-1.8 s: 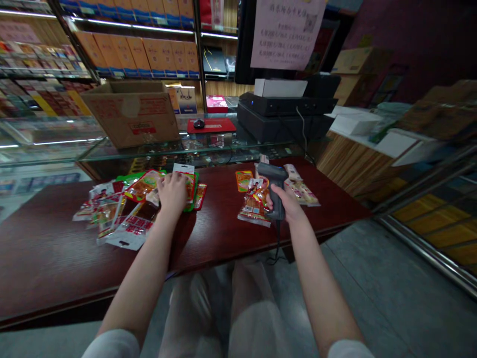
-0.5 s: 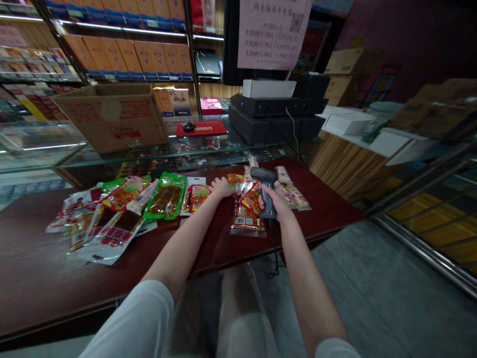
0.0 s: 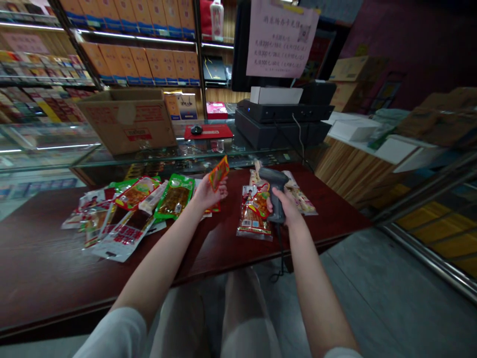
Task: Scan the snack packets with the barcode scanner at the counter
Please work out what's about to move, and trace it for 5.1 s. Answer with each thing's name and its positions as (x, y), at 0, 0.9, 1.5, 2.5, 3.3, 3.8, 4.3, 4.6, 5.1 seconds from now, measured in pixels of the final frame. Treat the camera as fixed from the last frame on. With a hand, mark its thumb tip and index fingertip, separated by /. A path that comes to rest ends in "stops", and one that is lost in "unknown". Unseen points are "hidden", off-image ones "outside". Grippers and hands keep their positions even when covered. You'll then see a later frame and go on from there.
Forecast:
gray barcode scanner: (275, 191) (244, 188) (248, 188) (290, 187) (286, 192) (250, 194) (235, 196) (250, 189) (281, 186)
small orange snack packet: (218, 173) (207, 176) (205, 187) stops
clear and red snack packet: (254, 219) (254, 219) (254, 219) (254, 219) (231, 172) (192, 173) (182, 176) (180, 179) (182, 185)
left hand: (216, 173)/(227, 179) (213, 187)/(205, 178) (208, 191)/(205, 177) (246, 205)/(238, 200) (220, 155)/(219, 160) (176, 163)/(181, 164) (168, 170)/(174, 173) (171, 174)/(170, 170) (205, 201)/(202, 194)
right hand: (270, 188)/(271, 190) (241, 187)/(238, 187) (244, 187)/(241, 185) (288, 185)/(280, 188) (280, 189)/(279, 186) (246, 195)/(242, 195) (231, 200)/(229, 199) (247, 191)/(243, 191) (280, 185)/(274, 187)

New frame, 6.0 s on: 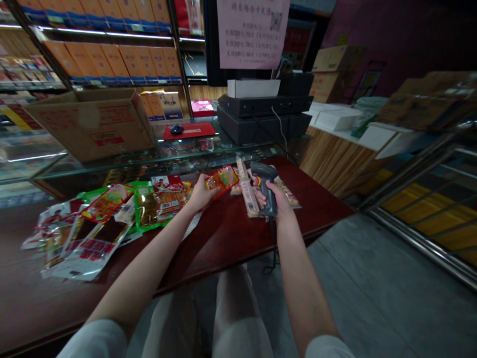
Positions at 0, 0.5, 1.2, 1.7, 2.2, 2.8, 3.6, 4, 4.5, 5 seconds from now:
gray barcode scanner: (266, 184) (244, 199) (252, 193) (271, 183) (268, 183) (260, 188) (250, 199) (254, 195) (270, 184) (272, 182)
red and yellow snack packet: (221, 181) (198, 188) (161, 192) stops
wrapped nougat bar: hidden (229, 179) (229, 179) (229, 179) (236, 176) (206, 180) (203, 182) (163, 176) (144, 191) (144, 191)
left hand: (219, 189)/(210, 182) (202, 196)/(193, 189) (169, 194)/(169, 179) (206, 191)/(202, 185) (240, 187)/(236, 187) (199, 186)/(210, 180) (204, 190)/(208, 179) (167, 185)/(164, 180) (186, 188)/(182, 180) (246, 175)/(233, 172)
right hand: (265, 182)/(256, 183) (243, 201)/(238, 198) (251, 194)/(245, 195) (268, 179)/(263, 183) (265, 179)/(260, 182) (257, 186)/(253, 189) (249, 200)/(245, 200) (253, 196)/(247, 195) (268, 181)/(258, 182) (269, 180)/(261, 182)

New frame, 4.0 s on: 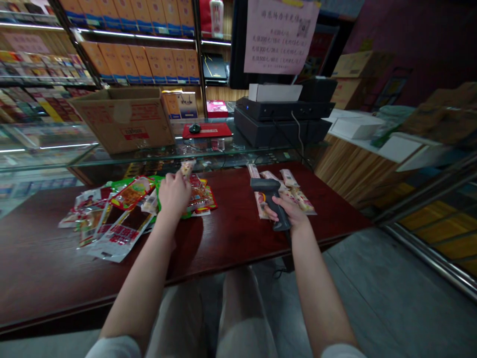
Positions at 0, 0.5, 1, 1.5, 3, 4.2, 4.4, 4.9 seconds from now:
gray barcode scanner: (272, 197) (288, 188) (290, 186) (282, 189) (284, 189) (258, 192) (240, 193) (241, 196)
wrapped nougat bar: (186, 172) (167, 184) stops
wrapped nougat bar: (253, 172) (253, 172) (254, 171) (237, 174) (184, 181) (182, 189) stops
wrapped nougat bar: (262, 205) (262, 205) (262, 205) (262, 205) (262, 205) (204, 176) (192, 175) (194, 174)
left hand: (188, 181)/(185, 176) (205, 185)/(201, 177) (261, 177)/(247, 173) (232, 183)/(232, 175) (203, 192)/(201, 183) (212, 177)/(202, 172) (195, 174)/(188, 173) (198, 174)/(193, 166)
right hand: (272, 198)/(265, 197) (287, 185)/(276, 185) (288, 184)/(278, 186) (279, 187)/(272, 189) (282, 188)/(276, 191) (255, 192)/(251, 190) (237, 192)/(234, 192) (238, 195)/(236, 195)

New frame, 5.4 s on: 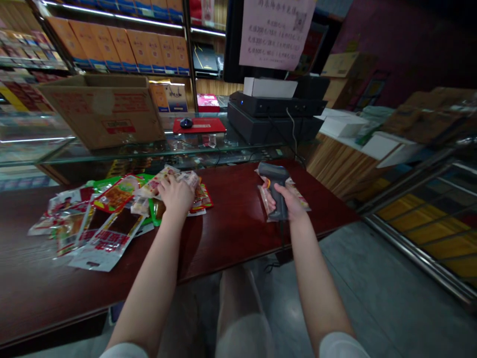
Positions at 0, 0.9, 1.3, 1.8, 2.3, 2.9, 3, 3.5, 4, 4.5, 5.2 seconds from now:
gray barcode scanner: (277, 186) (304, 190) (307, 190) (256, 198) (269, 194) (308, 188) (313, 188) (319, 197) (313, 198) (237, 199) (259, 193)
wrapped nougat bar: (188, 183) (192, 192) (192, 192) (192, 192) (192, 192) (192, 192) (192, 192) (192, 192) (192, 192) hidden hidden
wrapped nougat bar: (268, 180) (271, 181) (252, 175) (215, 182) (187, 165) (205, 194) (207, 198) stops
wrapped nougat bar: (266, 201) (266, 201) (266, 201) (266, 201) (266, 201) (266, 201) (266, 201) (270, 203) (233, 183) (206, 181) (206, 186)
left hand: (190, 185)/(183, 183) (262, 182)/(271, 177) (245, 182)/(242, 173) (207, 189)/(209, 179) (191, 175)/(182, 168) (238, 183)/(232, 176) (253, 191)/(257, 181) (254, 200)/(257, 192) (220, 190)/(219, 180) (198, 192)/(196, 180) (201, 195)/(196, 183)
right hand: (273, 185)/(266, 185) (304, 187)/(295, 187) (303, 188)/(296, 188) (250, 199)/(249, 197) (265, 194)/(261, 190) (304, 186)/(299, 186) (309, 187)/(304, 187) (318, 194)/(309, 194) (310, 197)/(303, 195) (232, 199)/(232, 198) (255, 192)/(252, 189)

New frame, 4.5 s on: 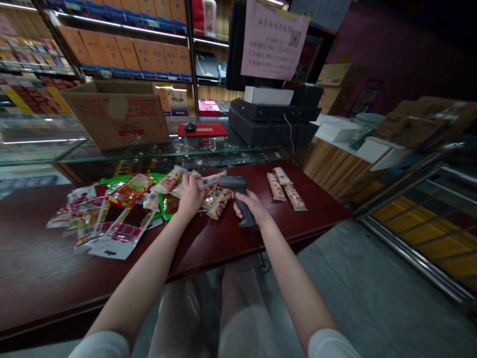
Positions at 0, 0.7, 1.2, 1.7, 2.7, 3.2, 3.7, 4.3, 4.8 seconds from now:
gray barcode scanner: (240, 195) (260, 190) (307, 181) (304, 187) (284, 192) (294, 191) (308, 191) stops
wrapped nougat bar: (276, 187) (276, 187) (280, 187) (267, 176) (260, 168) (252, 169) (204, 178) (212, 182) (212, 182)
left hand: (203, 190)/(202, 178) (206, 192)/(201, 181) (276, 194)/(274, 181) (266, 190)/(263, 179) (253, 178)/(254, 172) (242, 176)/(241, 168) (198, 188)/(192, 176) (284, 185)/(271, 181) (274, 184)/(271, 178)
right hand: (236, 195)/(235, 195) (256, 188)/(253, 187) (304, 177)/(300, 176) (303, 184)/(294, 184) (279, 190)/(277, 189) (291, 190)/(287, 187) (307, 187)/(296, 189) (312, 188)/(301, 192) (310, 189)/(300, 193)

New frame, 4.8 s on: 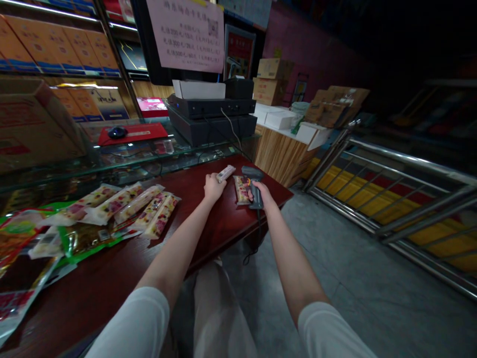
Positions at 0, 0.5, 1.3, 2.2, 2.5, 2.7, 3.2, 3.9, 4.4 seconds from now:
gray barcode scanner: (254, 184) (241, 189) (253, 182) (248, 179) (245, 182) (238, 189) (235, 194) (237, 195) (191, 207)
wrapped nougat bar: (224, 174) (193, 176) (103, 194) (90, 203) stops
wrapped nougat bar: (241, 190) (241, 190) (241, 190) (208, 193) (196, 181) (187, 178) (194, 185) (136, 195) (127, 212)
left hand: (223, 182)/(220, 176) (191, 188)/(189, 175) (104, 209)/(93, 194) (219, 201)/(206, 191) (191, 189)/(194, 184) (184, 190)/(186, 178) (190, 193)/(195, 181) (144, 205)/(148, 196) (136, 230)/(138, 218)
right hand: (252, 181)/(246, 186) (237, 190)/(234, 189) (249, 177)/(247, 178) (245, 176)/(243, 176) (242, 180)/(237, 180) (236, 188)/(231, 190) (234, 192)/(231, 194) (234, 194)/(232, 197) (193, 207)/(189, 204)

